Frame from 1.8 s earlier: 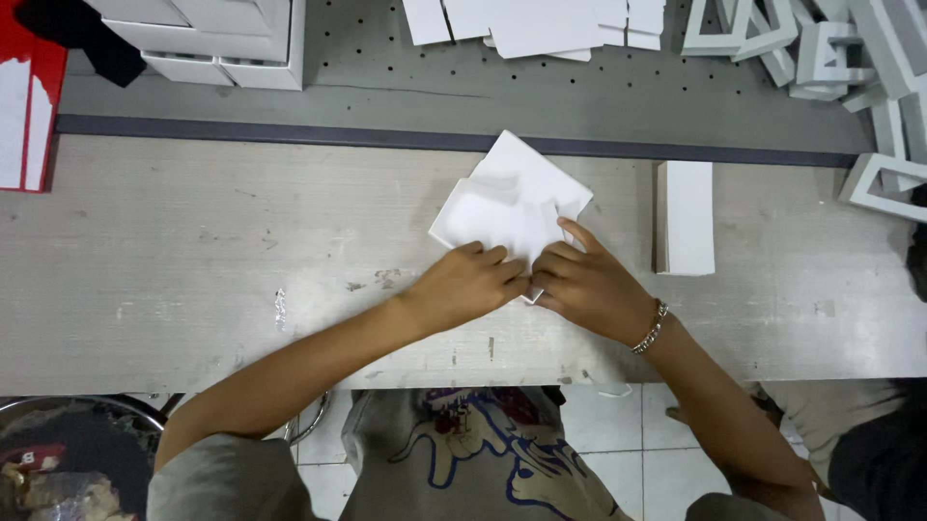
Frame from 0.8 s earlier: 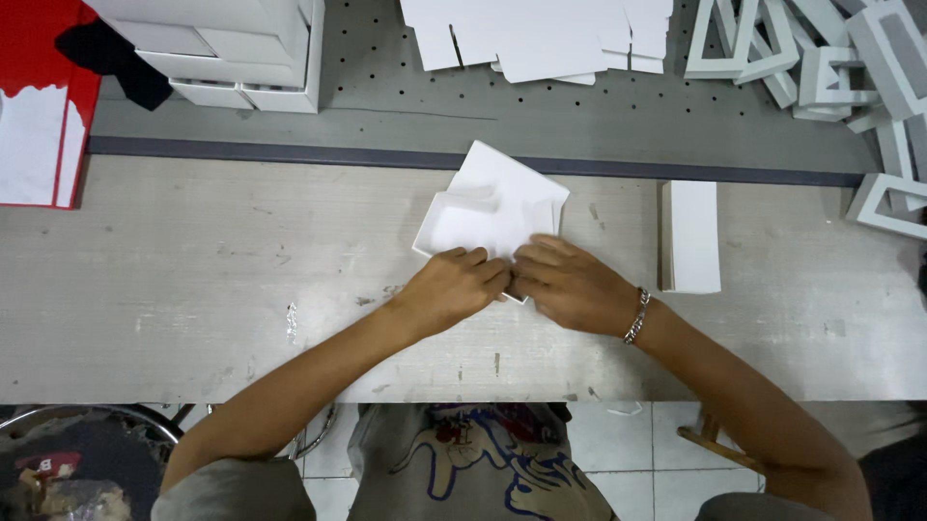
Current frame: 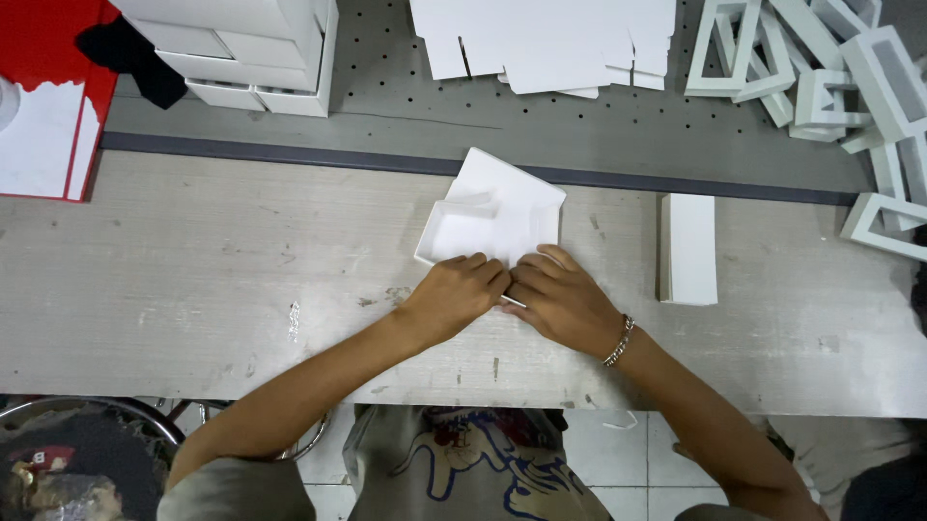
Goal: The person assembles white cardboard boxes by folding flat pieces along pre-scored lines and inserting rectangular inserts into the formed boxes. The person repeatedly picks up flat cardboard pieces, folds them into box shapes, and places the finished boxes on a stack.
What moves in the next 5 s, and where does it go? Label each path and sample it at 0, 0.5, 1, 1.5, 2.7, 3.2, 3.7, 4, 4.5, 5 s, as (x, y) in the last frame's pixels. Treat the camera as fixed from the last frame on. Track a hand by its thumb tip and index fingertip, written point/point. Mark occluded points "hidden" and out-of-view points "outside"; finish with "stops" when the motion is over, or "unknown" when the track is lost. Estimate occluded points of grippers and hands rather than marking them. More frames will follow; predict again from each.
white folded cardboard box: (491, 226) (481, 234) (486, 247) (477, 248) (489, 265) (489, 285) (481, 284) (480, 284) (481, 283) (484, 275)
left hand: (495, 300)/(495, 285) (463, 311)/(457, 304) (458, 302)/(467, 303) (458, 353)/(468, 329) (482, 324)/(478, 311) (470, 297)/(467, 288) (460, 280)/(452, 279) (462, 280)/(457, 278) (426, 296)/(462, 286) (414, 295)/(465, 282)
right hand: (504, 306)/(512, 294) (482, 308)/(480, 303) (484, 324)/(484, 320) (486, 327)/(486, 318) (512, 334)/(512, 319) (511, 289)/(515, 284) (502, 284)/(504, 284) (497, 287)/(494, 280) (527, 321)/(497, 288) (531, 312)/(496, 285)

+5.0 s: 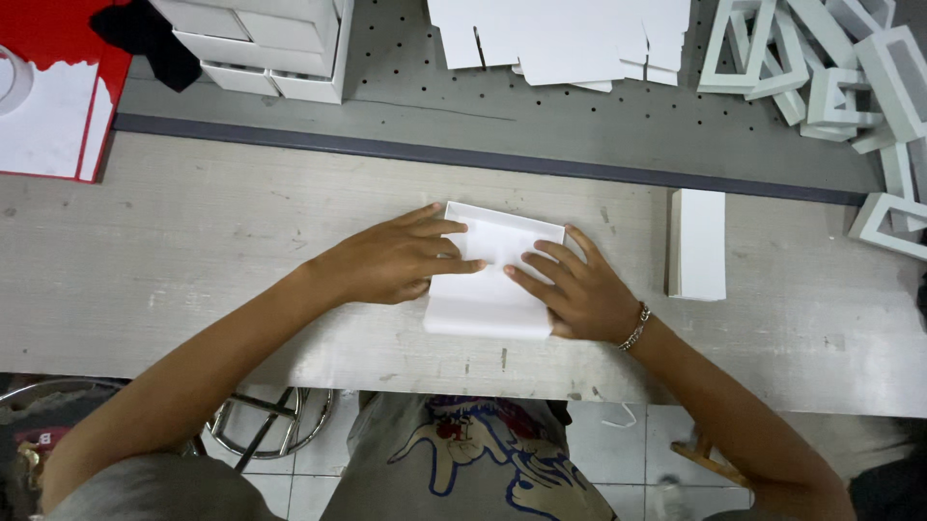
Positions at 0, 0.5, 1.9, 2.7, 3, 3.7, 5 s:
white folded cardboard box: (497, 263) (503, 246) (517, 240) (526, 245) (532, 244) (505, 256) (499, 252)
left hand: (426, 282)/(478, 270) (450, 277)/(473, 270) (477, 270)/(471, 259) (490, 290)/(483, 267) (501, 276)/(511, 262) (502, 289)/(512, 296) (499, 289)/(502, 286)
right hand: (542, 302)/(508, 273) (532, 286)/(512, 272) (515, 271)/(521, 264) (499, 273)/(509, 273) (514, 280)/(522, 270) (544, 294)/(537, 294) (519, 322)/(524, 303)

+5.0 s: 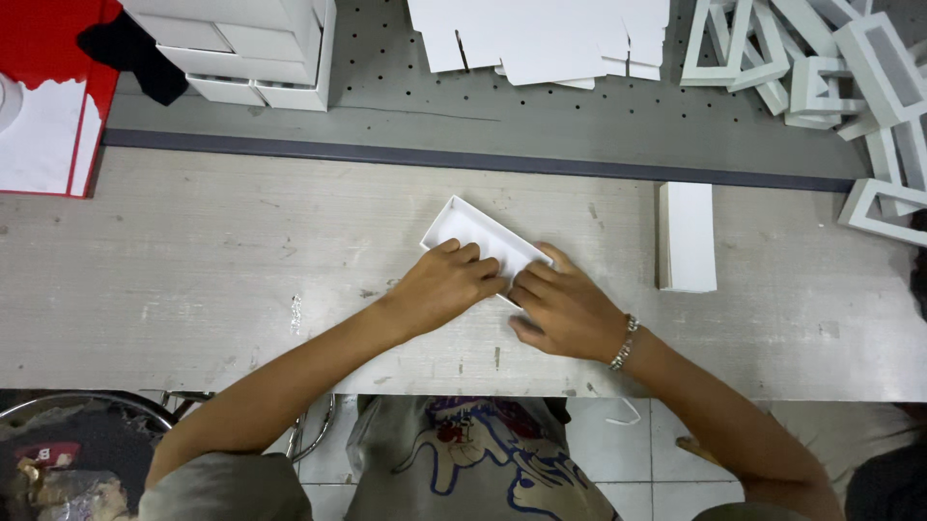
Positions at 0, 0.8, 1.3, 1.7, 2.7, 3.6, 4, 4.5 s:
white folded cardboard box: (487, 253) (503, 255) (498, 259) (494, 264) (493, 269) (501, 283) (484, 283) (469, 280)
white rectangular card insert: (692, 236) (692, 236) (692, 236) (692, 236) (692, 236) (707, 234) (707, 238) (726, 240)
left hand: (489, 289)/(492, 286) (463, 313)/(463, 288) (451, 306)/(463, 301) (457, 346)/(462, 316) (473, 330)/(458, 314) (460, 328)/(452, 250) (449, 328)/(438, 250) (444, 329)/(448, 266)
right hand: (509, 321)/(514, 302) (480, 307)/(485, 301) (480, 310)/(484, 300) (480, 314)/(484, 306) (484, 325)/(476, 306) (711, 269)/(739, 269) (735, 273)/(748, 266) (755, 276)/(765, 268)

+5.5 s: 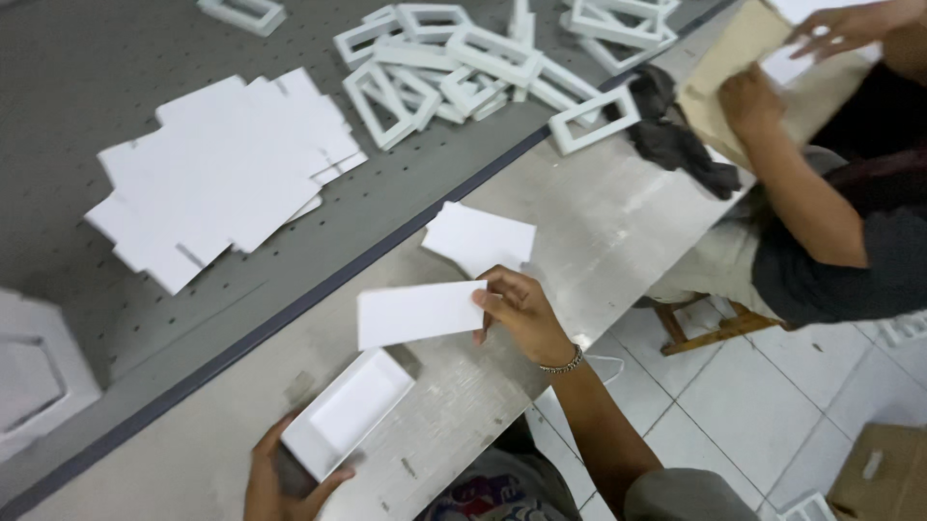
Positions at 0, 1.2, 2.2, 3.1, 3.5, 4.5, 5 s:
white folded cardboard box: (348, 412) (355, 409) (361, 405) (364, 403) (358, 407) (352, 411) (367, 398)
white rectangular card insert: (423, 313) (359, 402) (368, 402) stops
left hand: (352, 476)/(293, 414) (340, 482)/(285, 410) (369, 424)/(381, 396) (396, 391)/(417, 381) (336, 473)/(315, 403) (345, 469)/(304, 398) (352, 445)/(314, 386)
right hand: (473, 297)/(471, 298) (381, 359)/(405, 368) (383, 365)/(397, 366) (402, 352)/(388, 356) (421, 435)/(404, 406) (361, 443)/(338, 413) (606, 162)/(588, 100)

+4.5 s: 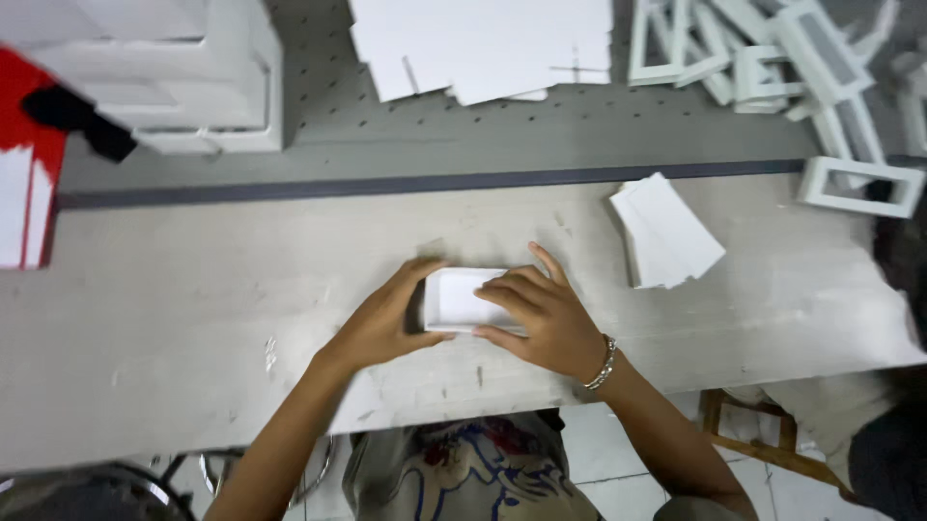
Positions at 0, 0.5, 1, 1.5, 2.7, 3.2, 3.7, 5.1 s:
white folded cardboard box: (482, 301) (481, 296) (445, 291) (515, 304) (485, 299) (484, 296) (487, 294) (357, 130)
white rectangular foam frame: (860, 187) (899, 181) (902, 189) (635, 266) (484, 296) (482, 294) (485, 292) (346, 142)
left hand: (446, 342)/(449, 263) (449, 326)/(446, 256) (416, 330)/(434, 289) (521, 368)/(494, 248) (441, 337)/(442, 263) (436, 308)/(445, 265) (432, 310)/(440, 285) (288, 178)/(297, 181)
right hand: (475, 333)/(474, 295) (849, 233)/(895, 159) (868, 201)/(883, 199) (653, 290)/(688, 192) (523, 329)/(525, 268) (536, 315)/(530, 271) (533, 311)/(525, 283) (491, 220)/(505, 165)

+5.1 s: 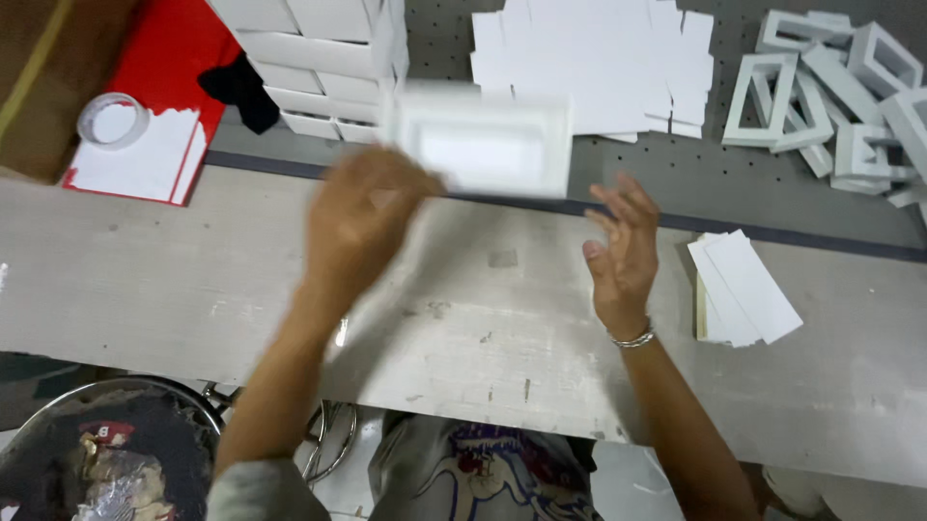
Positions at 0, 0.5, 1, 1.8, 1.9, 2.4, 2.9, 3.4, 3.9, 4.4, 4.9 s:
white folded cardboard box: (481, 142) hidden hidden outside outside outside outside outside hidden hidden hidden
flat white die-cut box blank: (591, 64) (591, 64) (591, 64) (591, 64) (591, 64) (591, 64) (591, 64) (654, 10) (527, 237) (525, 287) (528, 270)
right hand: (578, 242)/(602, 195) (529, 256)/(537, 226) (526, 256)/(529, 237) (527, 256)/(525, 244) (528, 257)/(525, 244) (656, 273)/(653, 259) (635, 172)/(636, 132) (687, 69)/(691, 62) (541, 328)/(538, 324) (561, 354)/(551, 319) (559, 297)/(593, 262)

